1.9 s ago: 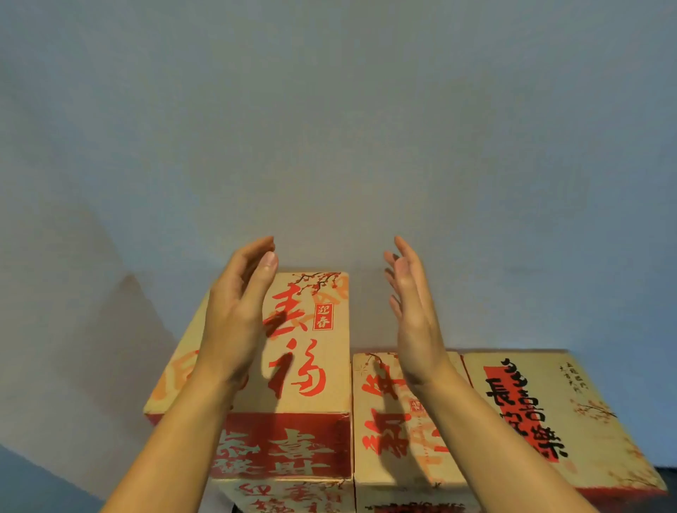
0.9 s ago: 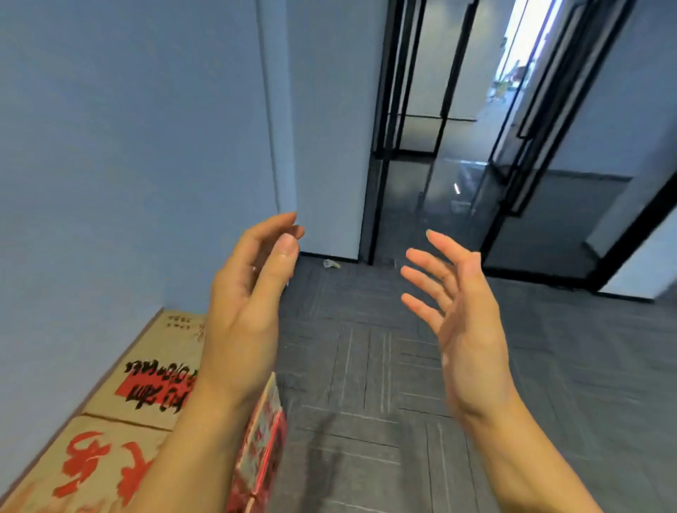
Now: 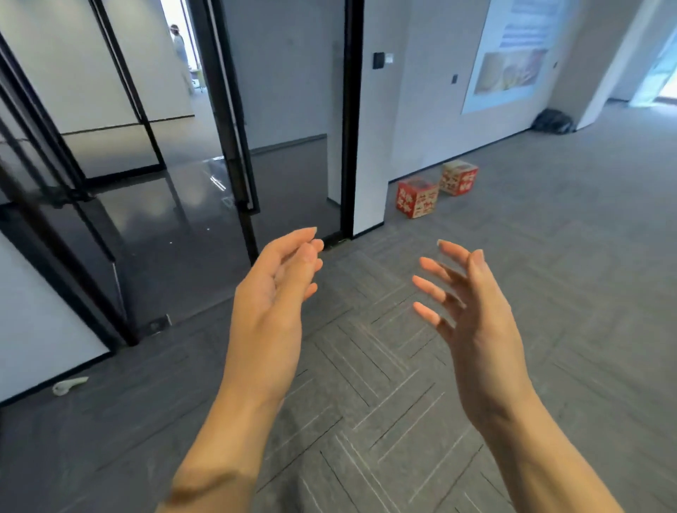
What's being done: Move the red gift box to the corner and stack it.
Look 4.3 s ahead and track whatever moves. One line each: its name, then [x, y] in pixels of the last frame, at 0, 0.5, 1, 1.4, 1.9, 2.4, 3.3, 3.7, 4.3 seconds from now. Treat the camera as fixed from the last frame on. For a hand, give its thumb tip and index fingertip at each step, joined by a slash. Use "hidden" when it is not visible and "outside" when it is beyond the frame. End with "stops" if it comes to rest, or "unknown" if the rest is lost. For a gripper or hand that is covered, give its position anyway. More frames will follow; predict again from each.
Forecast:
left hand: [308, 250]/[318, 232] [381, 146]/[386, 148] [441, 91]/[440, 93] [452, 91]/[454, 93] [469, 85]/[470, 88] [462, 78]/[460, 82] [431, 94]/[427, 98] [420, 123]/[418, 127] [413, 186]/[411, 189]
right hand: [481, 260]/[435, 241] [472, 149]/[462, 163] [505, 101]/[494, 107] [500, 91]/[494, 102] [509, 92]/[505, 97] [495, 82]/[491, 87] [456, 87]/[453, 91] [437, 116]/[435, 122] [429, 180]/[431, 186]

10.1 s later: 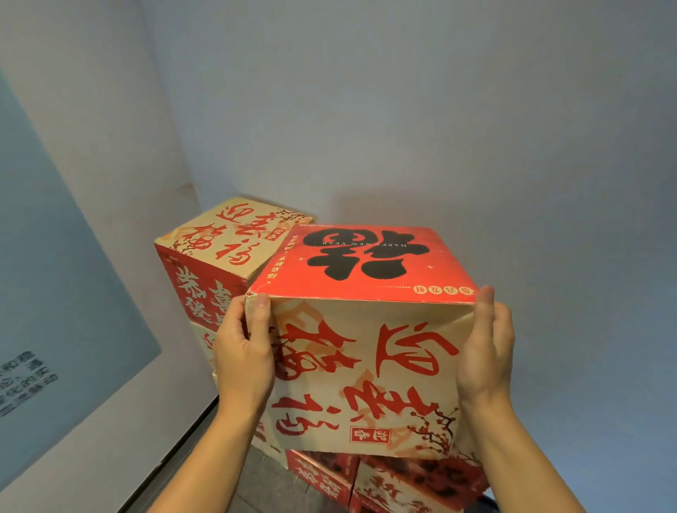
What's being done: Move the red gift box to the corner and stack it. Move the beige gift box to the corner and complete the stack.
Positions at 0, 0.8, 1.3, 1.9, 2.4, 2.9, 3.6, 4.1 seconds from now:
red-topped gift box with black Fu character: [365, 338] [368, 300] [341, 290] [327, 285] [321, 280] [324, 274] [301, 257] [301, 257]
left hand: [257, 294]/[271, 294] [287, 316]/[280, 325] [271, 281]/[258, 297] [261, 267]/[222, 284] [320, 285]/[317, 261] [325, 279]/[322, 251] [357, 233]/[379, 231] unknown
right hand: [491, 292]/[468, 301] [483, 319]/[446, 315] [419, 313]/[394, 308] [400, 317]/[380, 309] [386, 314]/[359, 314] [407, 296]/[402, 285] [437, 278]/[470, 270] unknown

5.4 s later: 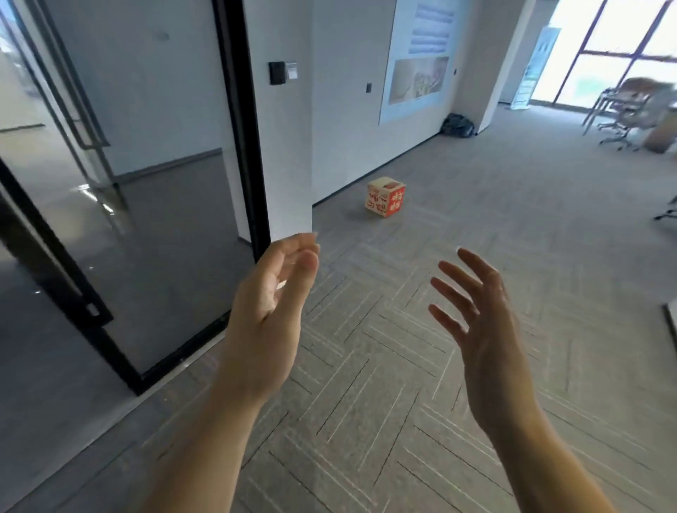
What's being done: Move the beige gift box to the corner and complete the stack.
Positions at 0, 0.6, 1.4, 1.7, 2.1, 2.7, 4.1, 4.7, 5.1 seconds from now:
left hand: [303, 254]/[320, 235] [392, 118]/[392, 121] [410, 89]/[414, 89] [421, 91]/[424, 93] [427, 83]/[428, 85] [431, 82]/[431, 85] [393, 104]/[390, 109] [398, 163]/[397, 166] [396, 186]/[396, 189]
right hand: [502, 285]/[458, 251] [478, 127]/[463, 130] [458, 93]/[456, 99] [464, 92]/[460, 98] [465, 82]/[461, 88] [465, 78]/[461, 85] [397, 92]/[391, 98] [384, 146]/[382, 150] [381, 174]/[378, 179]

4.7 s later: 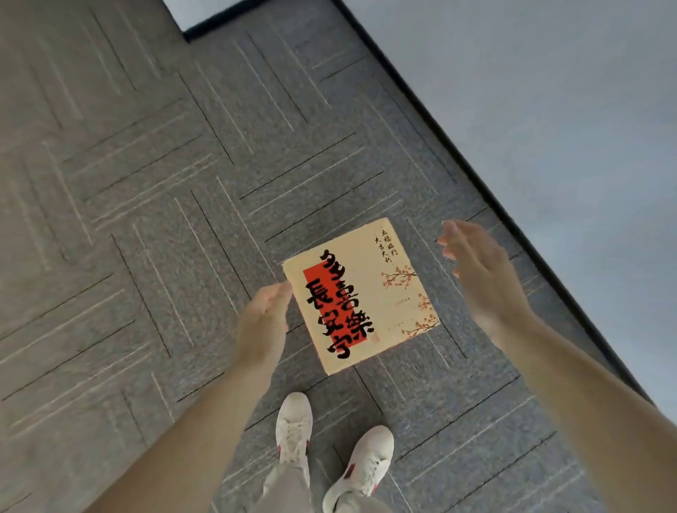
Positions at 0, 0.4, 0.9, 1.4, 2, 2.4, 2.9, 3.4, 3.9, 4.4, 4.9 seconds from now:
beige gift box with calligraphy and plum blossoms: [361, 295] [360, 296] [303, 174] hidden hidden hidden hidden hidden hidden hidden hidden
left hand: [282, 283]/[291, 283] [301, 301]/[308, 306] [107, 123]/[153, 136] unknown
right hand: [449, 223]/[438, 224] [398, 269]/[411, 273] [430, 95]/[424, 146] unknown

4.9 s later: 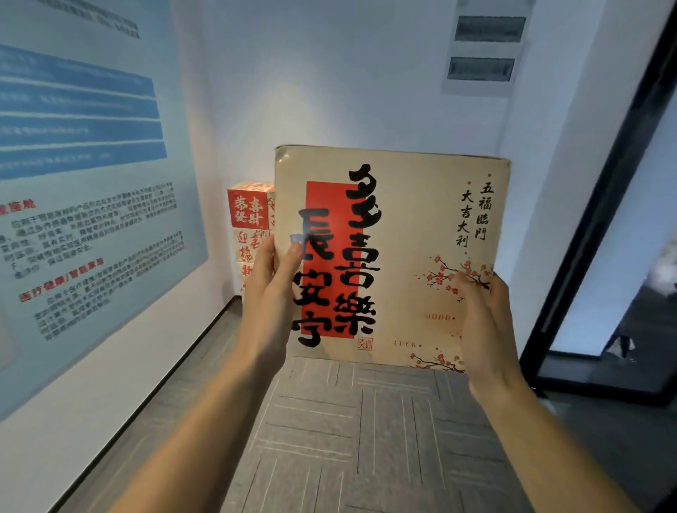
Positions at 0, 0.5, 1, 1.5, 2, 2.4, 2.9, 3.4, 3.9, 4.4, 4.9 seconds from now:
beige gift box with calligraphy and plum blossoms: [387, 258] [375, 202] [360, 174] [362, 164] [353, 174] [344, 182] [337, 193] [335, 198] [334, 203] [330, 199] [330, 199]
left hand: [296, 242]/[297, 227] [339, 190]/[335, 192] [334, 166]/[330, 171] [336, 164]/[333, 158] [334, 179]/[330, 171] [326, 194]/[323, 185] [318, 210]/[315, 203] [317, 215]/[314, 210] [311, 214]/[306, 212] [306, 199]/[304, 205] [308, 200]/[309, 202]
right hand: [465, 274]/[470, 263] [409, 206]/[413, 205] [382, 175]/[387, 176] [381, 166]/[385, 167] [370, 168]/[370, 176] [362, 175]/[359, 183] [358, 195]/[355, 197] [358, 201]/[353, 201] [360, 198]/[357, 208] [352, 203]/[343, 205] [352, 204]/[343, 205]

